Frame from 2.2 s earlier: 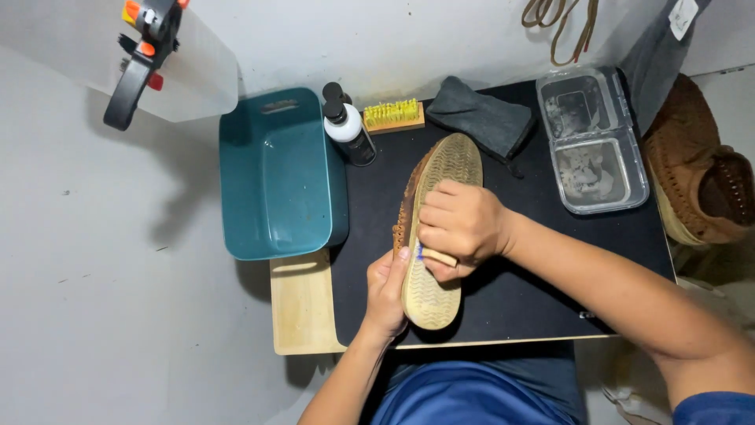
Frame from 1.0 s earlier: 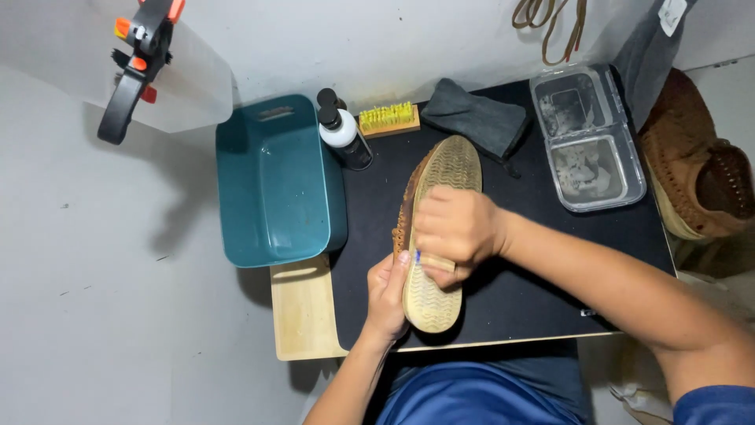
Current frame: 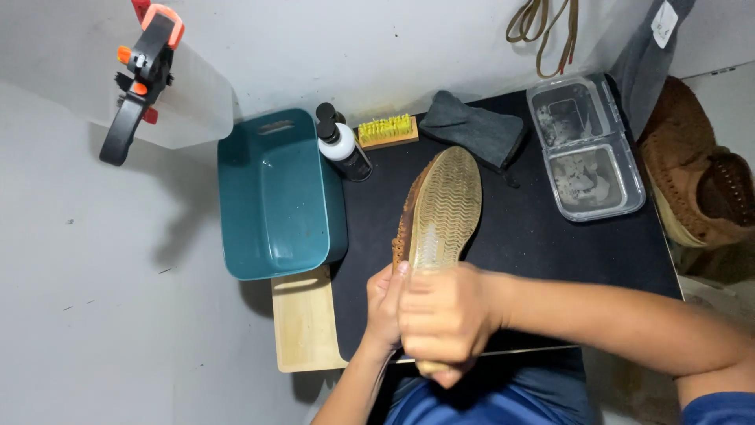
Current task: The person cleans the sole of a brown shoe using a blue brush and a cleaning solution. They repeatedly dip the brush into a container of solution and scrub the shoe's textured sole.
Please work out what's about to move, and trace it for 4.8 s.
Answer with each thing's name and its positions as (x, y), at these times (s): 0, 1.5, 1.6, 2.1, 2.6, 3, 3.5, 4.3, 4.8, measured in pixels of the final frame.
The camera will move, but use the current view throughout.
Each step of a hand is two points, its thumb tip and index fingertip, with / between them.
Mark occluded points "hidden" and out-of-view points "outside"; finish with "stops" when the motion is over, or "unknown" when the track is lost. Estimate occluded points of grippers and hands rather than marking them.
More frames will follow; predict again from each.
wooden brush with blue bristles: (435, 352) (447, 247) (444, 261) (448, 345) (439, 319) (433, 328) (443, 325) (432, 317) (442, 310)
right hand: (421, 368)/(431, 341) (436, 257)/(441, 240) (431, 273)/(439, 251) (434, 364)/(433, 342) (454, 402)/(439, 369) (437, 413)/(433, 381) (449, 379)/(438, 346) (447, 403)/(431, 368) (441, 338)/(439, 308)

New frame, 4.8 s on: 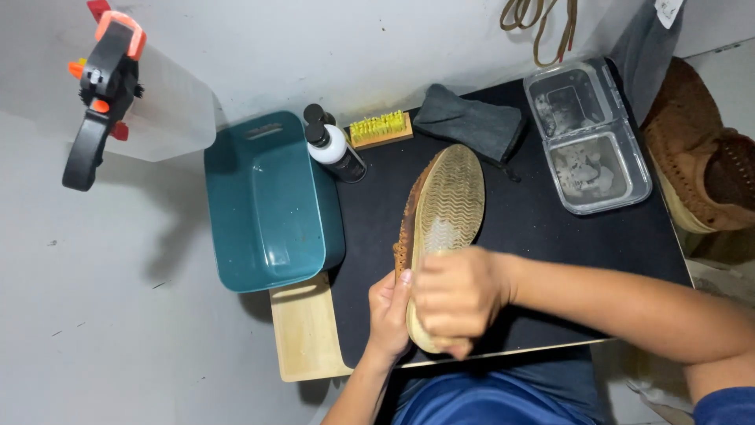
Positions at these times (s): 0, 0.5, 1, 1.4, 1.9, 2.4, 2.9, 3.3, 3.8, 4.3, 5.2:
wooden brush with blue bristles: (445, 323) (448, 264) (453, 248) (445, 255) (445, 266) (451, 323) (447, 360) (448, 343) (442, 335) (452, 337) (459, 306)
right hand: (445, 355)/(441, 320) (434, 277)/(449, 255) (434, 262)/(446, 234) (434, 268)/(438, 243) (428, 277)/(444, 255) (430, 360)/(448, 330) (436, 411)/(443, 381) (436, 386)/(441, 357) (437, 418)/(441, 392) (455, 385)/(445, 350) (448, 338)/(458, 318)

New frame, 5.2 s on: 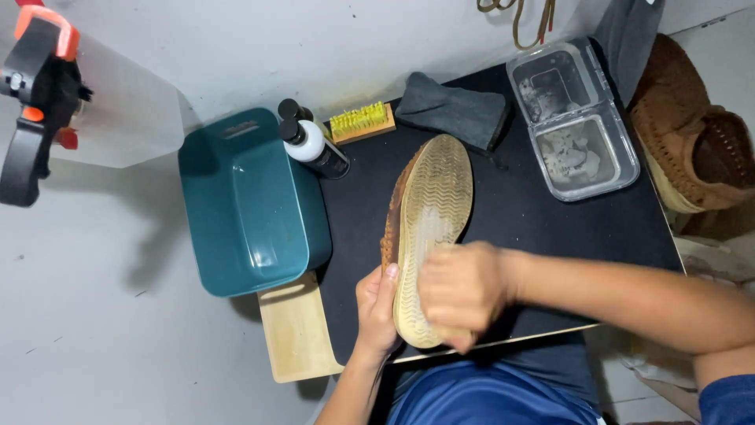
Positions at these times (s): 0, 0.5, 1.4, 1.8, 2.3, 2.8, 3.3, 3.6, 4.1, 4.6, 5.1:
wooden brush with blue bristles: (448, 301) (454, 254) (459, 245) (457, 264) (462, 232) (458, 280) (462, 343) (466, 232) (460, 302) (457, 357) (447, 335)
left hand: (392, 267)/(396, 298) (394, 264)/(410, 285) (392, 258)/(408, 281) (390, 259)/(408, 279) (396, 265)/(411, 288) (396, 270)/(406, 295) (395, 265)/(395, 297) (398, 264)/(413, 288) (399, 268)/(407, 294) (397, 268)/(400, 299) (395, 266)/(397, 296)
right hand: (437, 336)/(448, 313) (462, 283)/(445, 247) (442, 256)/(455, 233) (447, 281)/(447, 257) (447, 245)/(459, 222) (443, 296)/(451, 269) (443, 374)/(449, 348) (447, 259)/(459, 239) (445, 316)/(451, 290) (450, 405)/(442, 368) outside/(447, 391)

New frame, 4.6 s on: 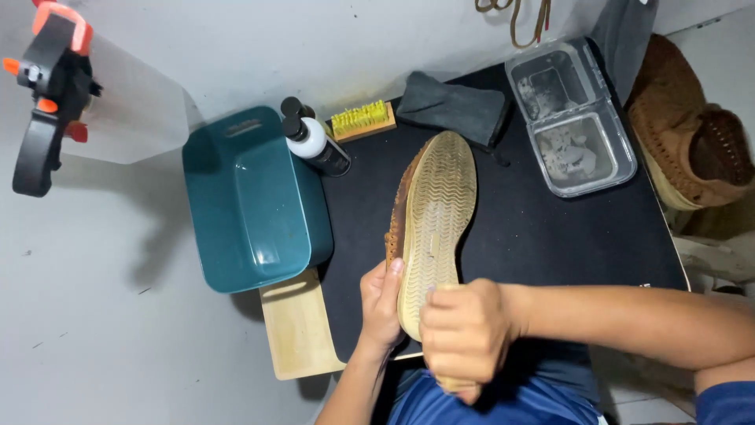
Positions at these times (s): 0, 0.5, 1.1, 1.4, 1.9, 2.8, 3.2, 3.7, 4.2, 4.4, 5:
brown shoe with tan textured sole: (431, 237) (430, 235) (430, 235) (426, 235) (428, 233) (438, 249) (429, 259) (427, 261) (425, 255) (425, 253) (426, 249)
wooden brush with blue bristles: (454, 345) (445, 325) (454, 242) (509, 225) (543, 262) (537, 290) (541, 287) (534, 255) (601, 71) (580, 115) (567, 133)
left hand: (396, 261)/(399, 292) (394, 260)/(397, 289) (397, 260)/(411, 279) (381, 260)/(407, 269) (374, 292)/(400, 270) (377, 274)/(408, 250) (390, 296)/(411, 269) (399, 297)/(417, 271) (401, 289)/(419, 268) stops
right hand: (448, 390)/(441, 357) (454, 419)/(446, 379) (436, 258)/(448, 230) (506, 226)/(497, 217) (583, 233)/(538, 257) (588, 263)/(538, 276) (560, 282)/(540, 269) (550, 248)/(527, 222) (584, 61)/(614, 17) (565, 117)/(578, 73) (547, 148)/(558, 106)

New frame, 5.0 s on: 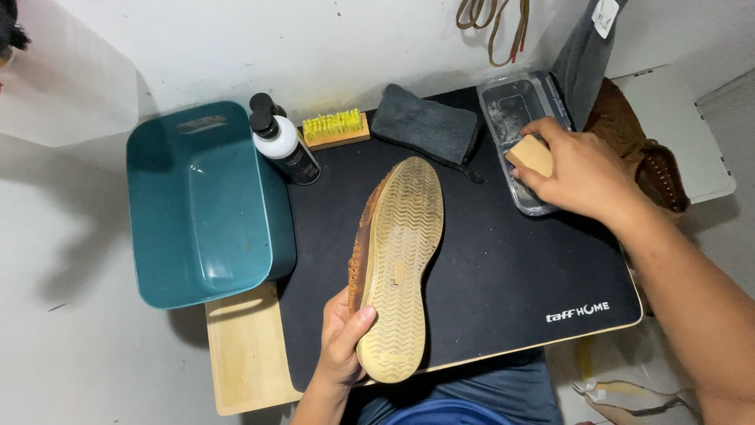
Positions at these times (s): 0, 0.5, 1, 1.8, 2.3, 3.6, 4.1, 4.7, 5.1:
brown shoe with tan textured sole: (398, 268) (397, 270) (399, 270) (392, 269) (384, 271) (380, 270) (387, 271) (378, 273) (378, 272)
wooden brush with blue bristles: (533, 159) (539, 159) (562, 168) (548, 177) (380, 385) (383, 318) (380, 327) (375, 262) (379, 256)
left hand: (372, 309)/(388, 287) (372, 311)/(388, 287) (370, 314)/(389, 286) (364, 315)/(383, 282) (360, 305)/(354, 319) (341, 292)/(349, 307) (346, 294)/(359, 304) stops
right hand: (516, 172)/(525, 134) (526, 171)/(527, 135) (554, 188)/(559, 146) (546, 196)/(552, 158) (363, 407)/(366, 370) (354, 403)/(370, 376) (376, 418)/(358, 390) (360, 273)/(378, 254) (365, 255)/(382, 245)

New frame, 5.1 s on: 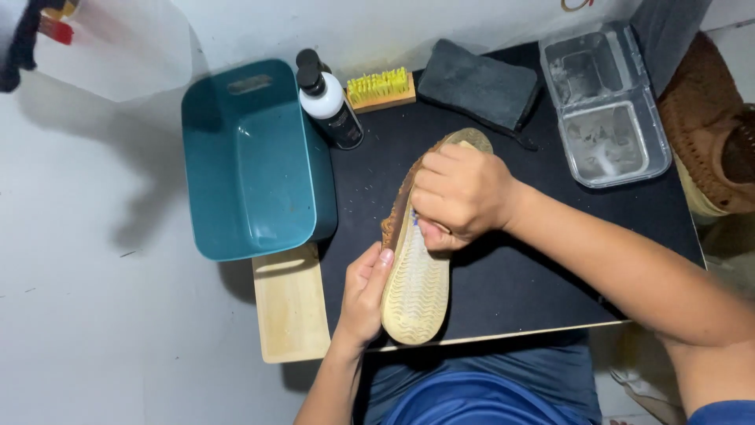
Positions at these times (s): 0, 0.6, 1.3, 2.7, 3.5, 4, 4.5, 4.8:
brown shoe with tan textured sole: (426, 236) (434, 235) (431, 234) (436, 232) (441, 231) stops
wooden brush with blue bristles: (432, 217) (442, 252) (443, 221) (454, 198) (468, 257) (478, 211) (487, 206) (464, 263)
left hand: (389, 252)/(403, 266) (393, 252)/(385, 280) (390, 250)/(403, 267) (395, 250)/(394, 280) (396, 254)/(386, 284) (395, 252)/(401, 278) (403, 259)/(416, 261) (401, 263)/(404, 275)
right hand: (417, 216)/(435, 206) (406, 330)/(424, 306) (431, 234)/(445, 220) (438, 194)/(458, 188) (448, 336)/(449, 308) (463, 226)/(473, 225) (456, 217)/(475, 208) (434, 323)/(448, 303)

